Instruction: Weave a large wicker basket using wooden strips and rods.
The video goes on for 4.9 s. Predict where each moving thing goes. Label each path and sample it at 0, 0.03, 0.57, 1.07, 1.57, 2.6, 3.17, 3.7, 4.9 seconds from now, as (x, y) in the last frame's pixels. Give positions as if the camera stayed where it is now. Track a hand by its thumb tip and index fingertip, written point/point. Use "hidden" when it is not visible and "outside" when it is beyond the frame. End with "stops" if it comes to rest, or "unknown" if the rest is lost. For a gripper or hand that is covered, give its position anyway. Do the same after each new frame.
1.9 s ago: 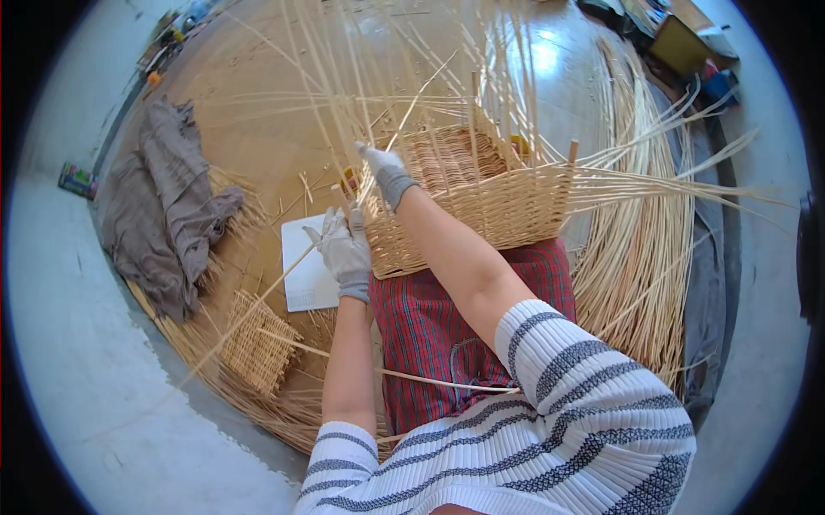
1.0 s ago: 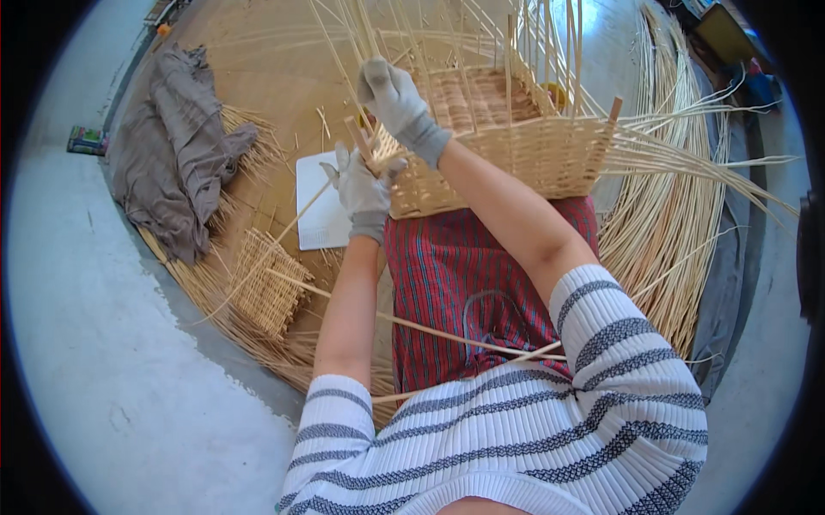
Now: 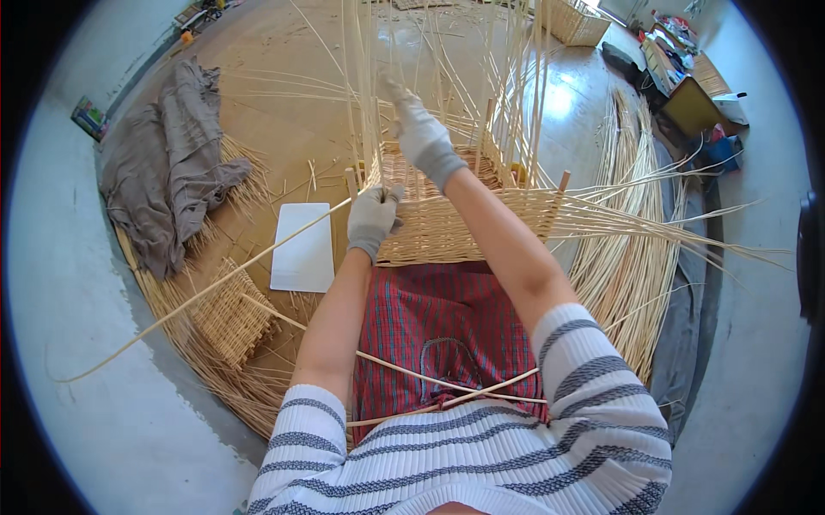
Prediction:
thin wicker strip: (384, 97) (394, 96) (554, 169) (488, 109) (574, 194) hidden hidden hidden hidden
long wicker strip: (206, 290) (206, 290) (206, 290) (206, 290) (206, 290) (206, 290) (292, 321) (264, 312) (469, 197)
left hand: (403, 190)/(397, 204) (402, 190)/(396, 204) (396, 171)/(384, 178) (451, 185)/(449, 195) (459, 176)/(446, 183) (393, 234)/(387, 218) (323, 198)/(330, 186) (324, 155)/(354, 188) (377, 196)/(362, 194)
right hand: (420, 128)/(420, 96) (424, 132)/(422, 101) (491, 183)/(488, 183) (482, 138)/(482, 122) (544, 185)/(547, 180) (519, 203)/(533, 166) (306, 305)/(298, 289) (308, 299)/(325, 282) (475, 176)/(465, 173)

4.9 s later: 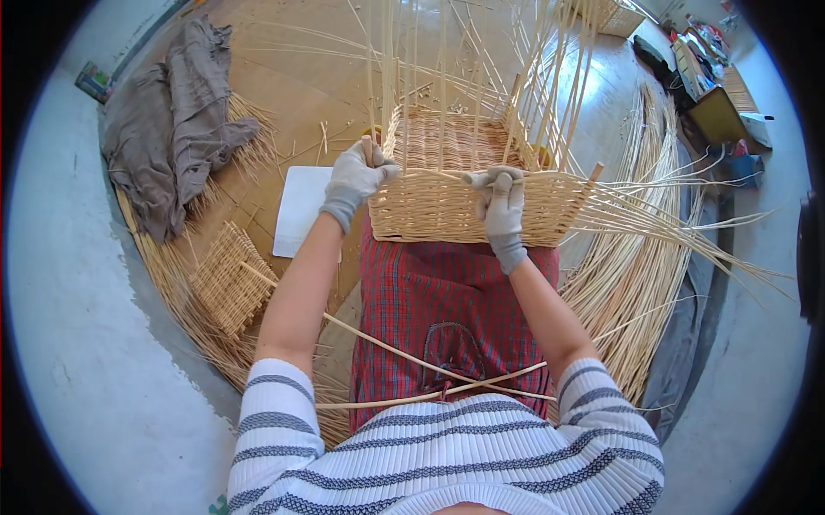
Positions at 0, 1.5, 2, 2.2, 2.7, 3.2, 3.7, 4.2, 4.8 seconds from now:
wicker basket: (464, 180) (463, 182) (465, 188) (473, 190) (475, 188) (478, 190) (470, 186) (476, 190) (509, 202)
long wicker strip: (496, 178) (530, 90) (643, 188) (656, 204) (653, 200) hidden hidden hidden hidden
left hand: (395, 166)/(379, 162) (511, 153)/(502, 170) (524, 140)/(496, 129) (538, 149)/(529, 134) (573, 189)/(586, 159) (510, 158)/(505, 159) (509, 216)/(506, 210) (450, 243)/(451, 245) (579, 196)/(590, 149)
right hand: (507, 156)/(495, 151) (540, 100)/(546, 71) (597, 177)/(594, 174) (636, 193)/(634, 193) (650, 174)/(646, 170) (580, 168)/(595, 150) (568, 160)/(582, 152) (611, 144)/(616, 142) (586, 180)/(596, 156)

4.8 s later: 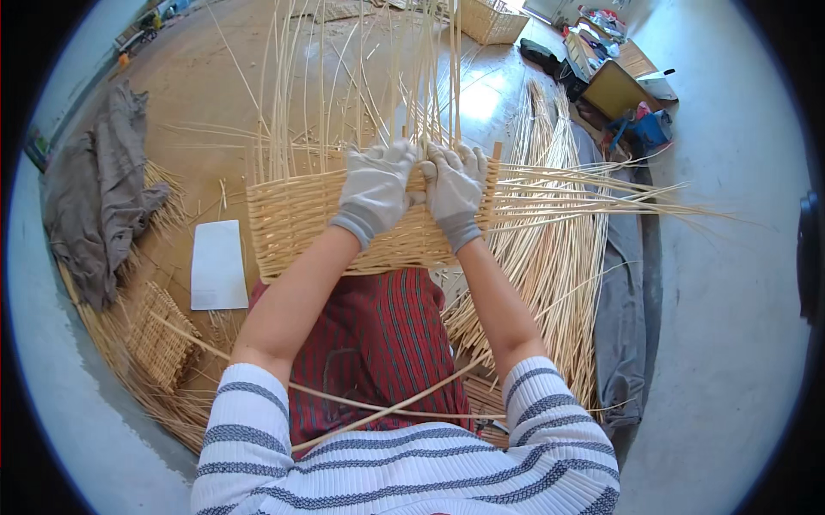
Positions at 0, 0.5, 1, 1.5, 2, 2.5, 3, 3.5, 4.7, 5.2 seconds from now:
wicker basket: (367, 212) (365, 209) (375, 213) (365, 213) (399, 204) (454, 310) (395, 282) (395, 255) (361, 230) (397, 263)
left hand: (417, 184)/(414, 137) (417, 206)/(412, 161) (332, 181)/(324, 143) (325, 205)/(309, 176) (295, 179)/(292, 177) (432, 375)/(395, 338) (502, 477)/(514, 443) (141, 223)/(148, 213) (198, 214)/(199, 209) (122, 279)/(138, 249)
right hand: (428, 169)/(433, 144) (428, 175)/(435, 159) (422, 161)/(434, 139) (337, 193)/(344, 174) (342, 163)/(355, 176) (496, 274)/(480, 264) (569, 364)/(559, 361) (598, 208)/(567, 199) (566, 182)/(533, 169) (575, 225)/(591, 223)

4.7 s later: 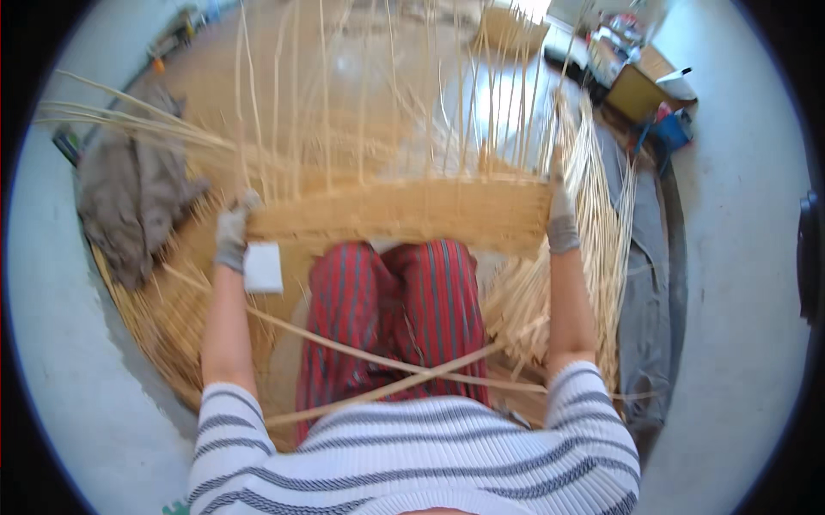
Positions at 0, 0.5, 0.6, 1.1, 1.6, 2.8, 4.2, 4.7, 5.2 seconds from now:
wicker basket: (393, 206) (429, 245) (447, 275) (374, 380) (373, 254) (394, 148) (390, 177) (397, 222) (384, 208)
left hand: (248, 191)/(248, 189) (207, 186)/(218, 175) (232, 244)/(237, 202) (515, 475)/(570, 460) (245, 326)/(233, 283) (329, 109)/(325, 95) (309, 156)/(319, 138) (302, 251)/(317, 227) (301, 259)/(309, 241)
right hand: (573, 165)/(545, 156) (586, 207)/(602, 206) (581, 227)/(604, 216) (520, 377)/(559, 321) (502, 335)/(540, 315) (470, 109)/(495, 93) (471, 151)/(500, 132) (460, 254)/(493, 227) (439, 261)/(462, 234)

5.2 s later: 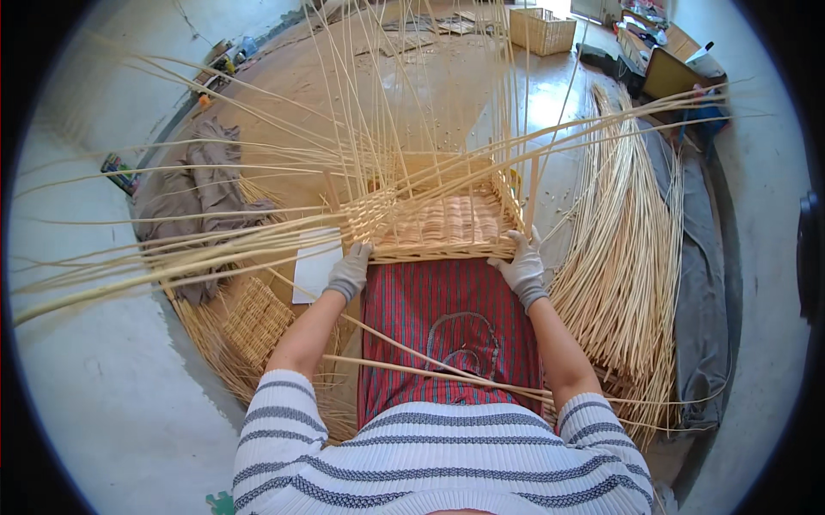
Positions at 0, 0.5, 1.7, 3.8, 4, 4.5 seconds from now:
thick wicker strip: (477, 382) (477, 382) (477, 382) (498, 309) (583, 248) (630, 254)
left hand: (360, 265)/(368, 249) (377, 167)/(355, 160) (344, 164)/(313, 160) (420, 305)/(427, 299) (452, 284)/(460, 278) (462, 273)/(464, 267)
right hand: (492, 261)/(512, 232) (432, 197)/(435, 180) (511, 223)/(520, 220) (494, 340)/(483, 336) (541, 287)/(553, 250) (634, 243)/(643, 241)

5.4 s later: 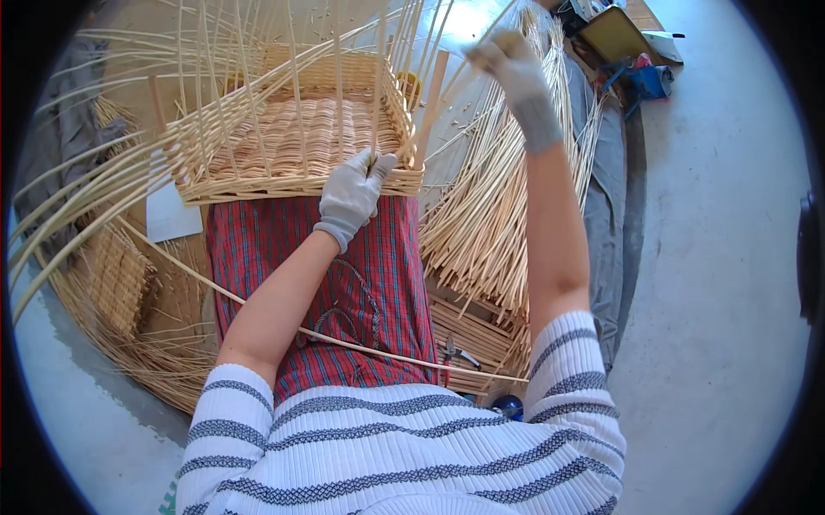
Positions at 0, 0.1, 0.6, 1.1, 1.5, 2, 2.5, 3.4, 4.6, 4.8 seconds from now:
thick wicker strip: (474, 58) (426, 34) (466, 143) (489, 160) (486, 138) (510, 138) (520, 140) (475, 143) (469, 142) (532, 113)
left hand: (394, 158)/(387, 172) (387, 152)/(382, 166) (401, 171)/(380, 123) (404, 202)/(413, 147) (407, 190)/(427, 157) (408, 193)/(419, 166) (407, 195)/(419, 139) (403, 175)/(400, 139) (515, 60)/(489, 44) (497, 81)/(476, 58)
right hand: (474, 46)/(484, 43) outside/(436, 8) (501, 139)/(488, 140) (493, 146)/(472, 146) (494, 148)/(472, 143) (428, 82)/(410, 106) (515, 152)/(489, 133) (343, 164)/(352, 154) (406, 131)/(423, 127) (410, 134)/(421, 120)

